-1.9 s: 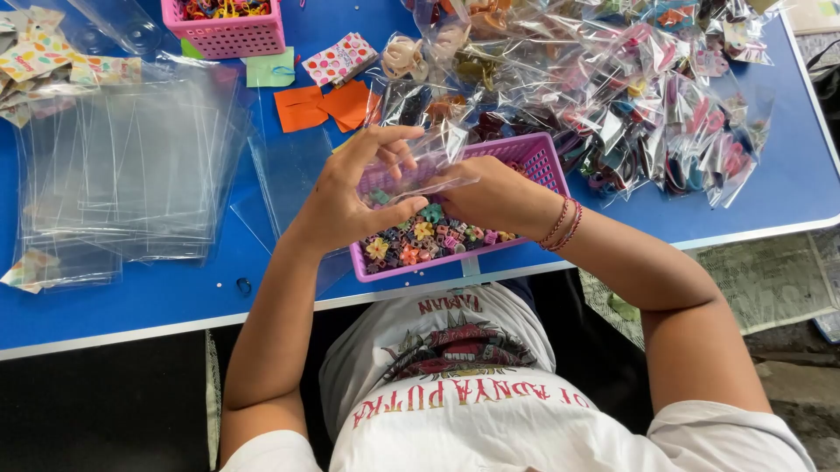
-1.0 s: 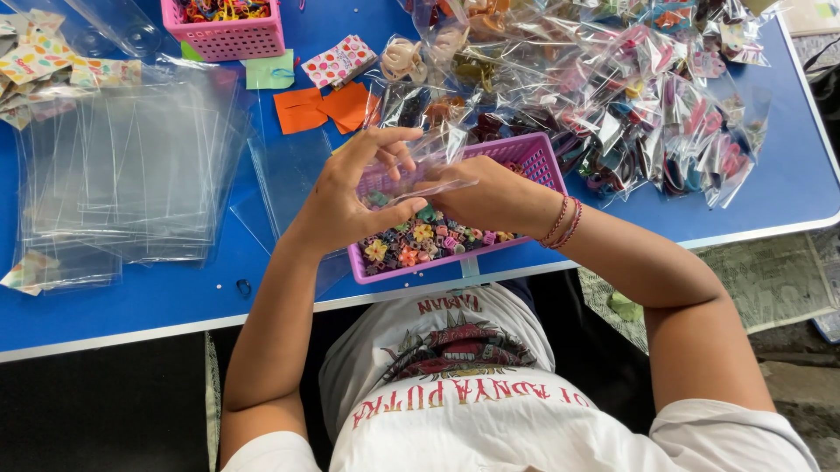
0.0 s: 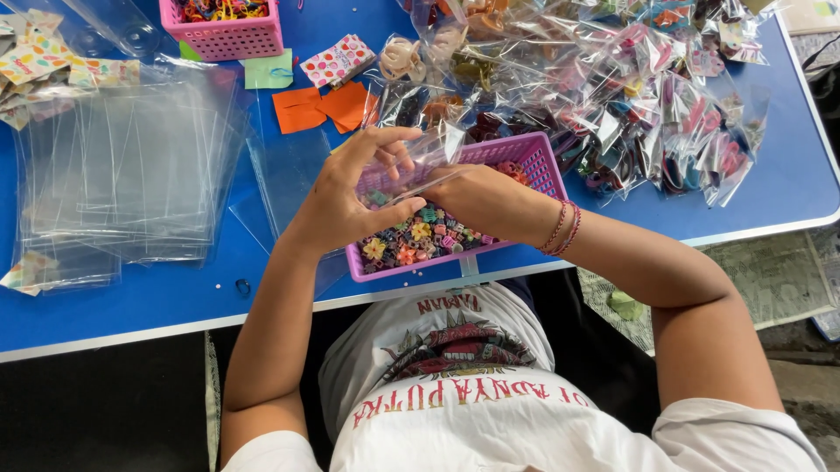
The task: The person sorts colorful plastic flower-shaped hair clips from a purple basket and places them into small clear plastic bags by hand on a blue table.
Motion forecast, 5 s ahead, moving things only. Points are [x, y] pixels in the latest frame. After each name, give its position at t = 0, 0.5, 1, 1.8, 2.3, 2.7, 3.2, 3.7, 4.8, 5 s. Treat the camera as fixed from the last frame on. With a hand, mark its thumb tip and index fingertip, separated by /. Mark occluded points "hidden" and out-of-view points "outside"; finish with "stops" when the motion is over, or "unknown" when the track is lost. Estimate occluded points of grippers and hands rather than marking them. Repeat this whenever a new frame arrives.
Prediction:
small clear plastic bag: [413, 176] [417, 179] [423, 182] [428, 185] [423, 179] [419, 178] [417, 181] [417, 181] [422, 187] [425, 183]
left hand: [423, 205]/[418, 137] [425, 209]/[423, 141] [431, 213]/[430, 145] [438, 219]/[439, 154] [430, 204]/[423, 142] [425, 205]/[419, 140] [428, 210]/[428, 139] [426, 210]/[427, 141] [436, 222]/[430, 145] [434, 217]/[430, 144]
right hand: [448, 184]/[433, 189] [442, 204]/[429, 197] [499, 219]/[482, 214] [495, 200]/[479, 182] [492, 175]/[484, 171] [463, 193]/[457, 193] [457, 199]/[440, 196] [462, 193]/[444, 188] [463, 177]/[454, 161] [488, 158]/[486, 152]

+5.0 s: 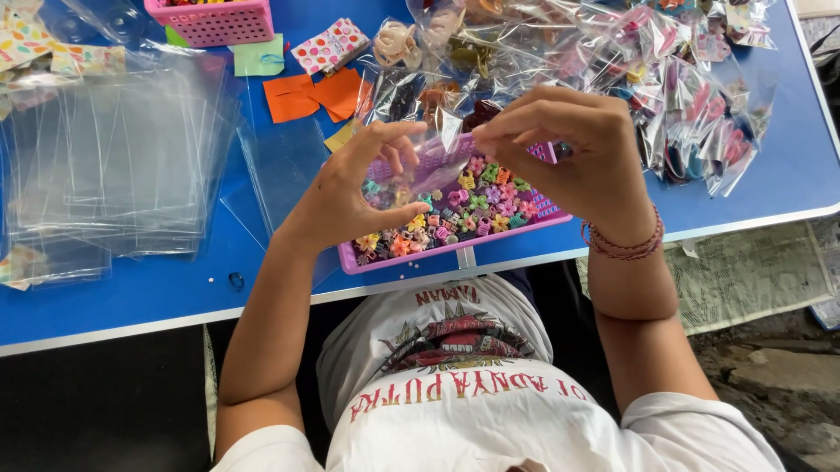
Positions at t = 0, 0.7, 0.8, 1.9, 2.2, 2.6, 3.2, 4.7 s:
teal flower hair clip: hidden hidden hidden [453, 202] [497, 185] [469, 152] hidden hidden
right hand: [481, 145]/[478, 139] [445, 228]/[436, 212] [450, 225]/[436, 212] [461, 207]/[455, 196] [502, 193]/[502, 176] [472, 164]/[471, 142] [459, 204]/[453, 200] [444, 204]/[434, 204]

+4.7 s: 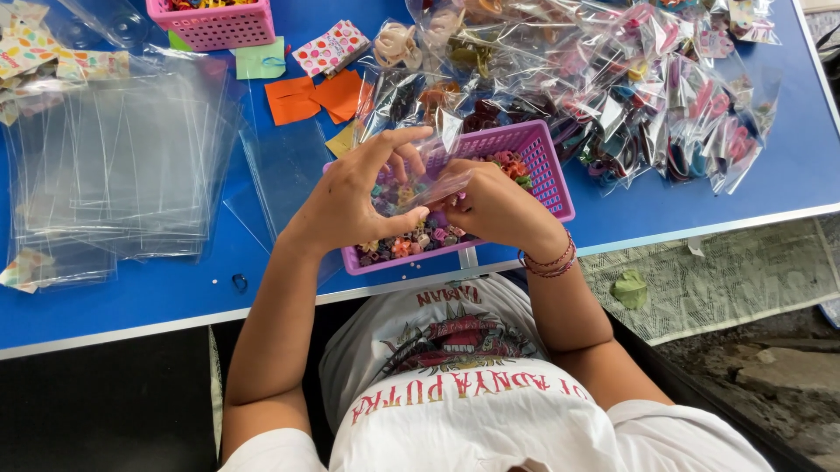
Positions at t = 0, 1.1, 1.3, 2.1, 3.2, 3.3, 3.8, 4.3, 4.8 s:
right hand: [445, 202]/[435, 202] [443, 218]/[436, 216] [435, 220]/[426, 218] [506, 181]/[507, 165] [462, 205]/[458, 189] [460, 206]/[457, 193] [443, 212]/[436, 194] [427, 209]/[433, 196] [479, 150]/[477, 133]

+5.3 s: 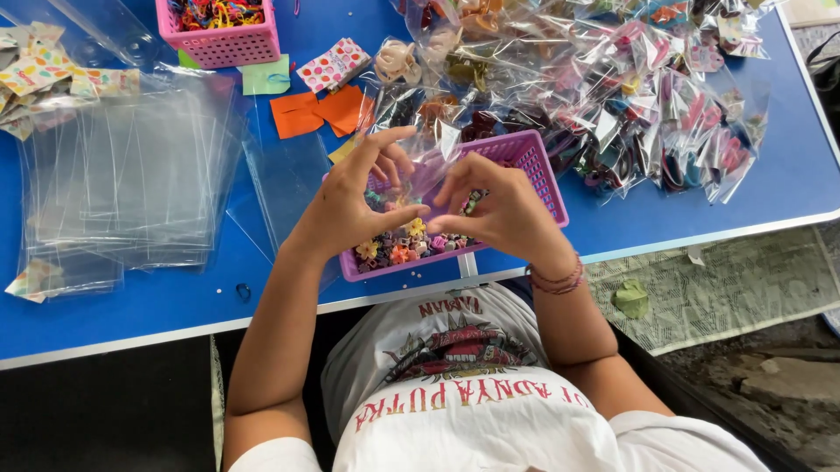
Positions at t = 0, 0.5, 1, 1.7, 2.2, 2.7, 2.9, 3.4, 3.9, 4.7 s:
small clear plastic bag: [413, 182] [409, 184] [431, 181] [431, 179] [432, 179] [434, 181] [433, 186] [434, 191] [443, 188] [771, 127]
pink flower hair clip: [436, 179] [400, 205] [431, 200] [429, 190] [429, 190] [429, 191] [431, 199] [426, 209] hidden hidden
left hand: [420, 209]/[414, 135] [425, 219]/[416, 139] [401, 166]/[404, 172] [424, 217]/[422, 157] [423, 213]/[422, 155] [424, 216]/[426, 170] [424, 200]/[427, 176] [420, 198]/[427, 179] [422, 188]/[427, 185] [413, 188]/[420, 170]
right hand: [425, 227]/[439, 197] [435, 195]/[434, 189] [473, 155]/[474, 154] [453, 208]/[449, 161] [449, 208]/[460, 185] [453, 198]/[452, 181] [454, 202]/[451, 180] [456, 196]/[447, 177] [479, 189]/[476, 181] [771, 135]/[772, 132]

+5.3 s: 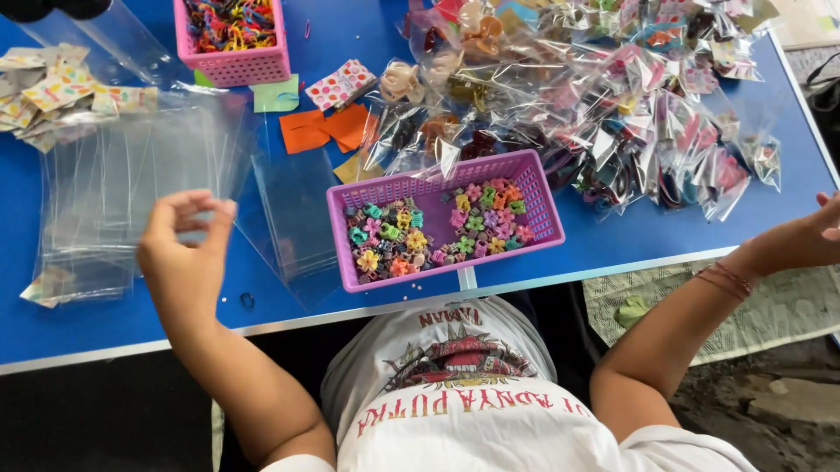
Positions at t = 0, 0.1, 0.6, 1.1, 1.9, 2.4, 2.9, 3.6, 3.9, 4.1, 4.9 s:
small clear plastic bag: [282, 216] [282, 216] [255, 201] [247, 207] [229, 194] [220, 235] [423, 284] [435, 238] [440, 229] [434, 232] [449, 237]
left hand: [229, 205]/[210, 198] [262, 220]/[232, 217] [278, 228]/[244, 205] [261, 231]/[232, 211] [210, 209]/[187, 194] [184, 261]/[149, 243] [411, 267]/[423, 234] [424, 254]/[422, 212] [420, 243]/[419, 213] [427, 242]/[437, 230] [451, 266]/[451, 194]
right hand: outside outside/[833, 191] [731, 175]/[725, 179] [729, 179]/[720, 184] [693, 195]/[685, 196] [639, 200]/[634, 212] [480, 274]/[488, 198] [459, 230]/[462, 209] [462, 238]/[466, 243] [451, 242]/[449, 239] [442, 246]/[441, 221]

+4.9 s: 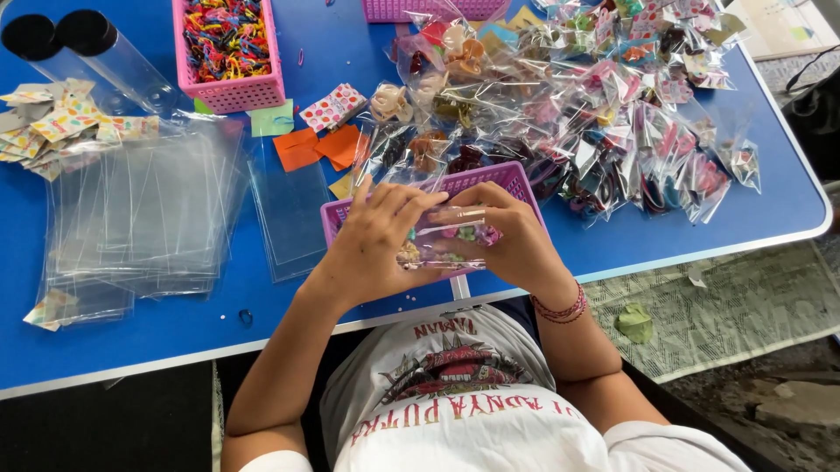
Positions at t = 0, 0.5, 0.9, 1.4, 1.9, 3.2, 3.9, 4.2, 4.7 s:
small clear plastic bag: [446, 239] [445, 238] [440, 232] [414, 208] [414, 205] [419, 208] [415, 207] stops
yellow flower hair clip: hidden hidden hidden hidden [433, 206] [430, 204] [429, 204] [416, 212] [395, 224]
left hand: [449, 268]/[447, 198] [452, 267]/[451, 201] [438, 246]/[437, 190] [414, 229]/[396, 169] stops
right hand: [440, 249]/[438, 224] [433, 262]/[436, 220] [441, 260]/[438, 208] [472, 232]/[463, 224] [460, 217]/[439, 219] [477, 206]/[471, 181] [464, 192]/[467, 185] [445, 238]/[416, 244] [463, 230]/[440, 230]

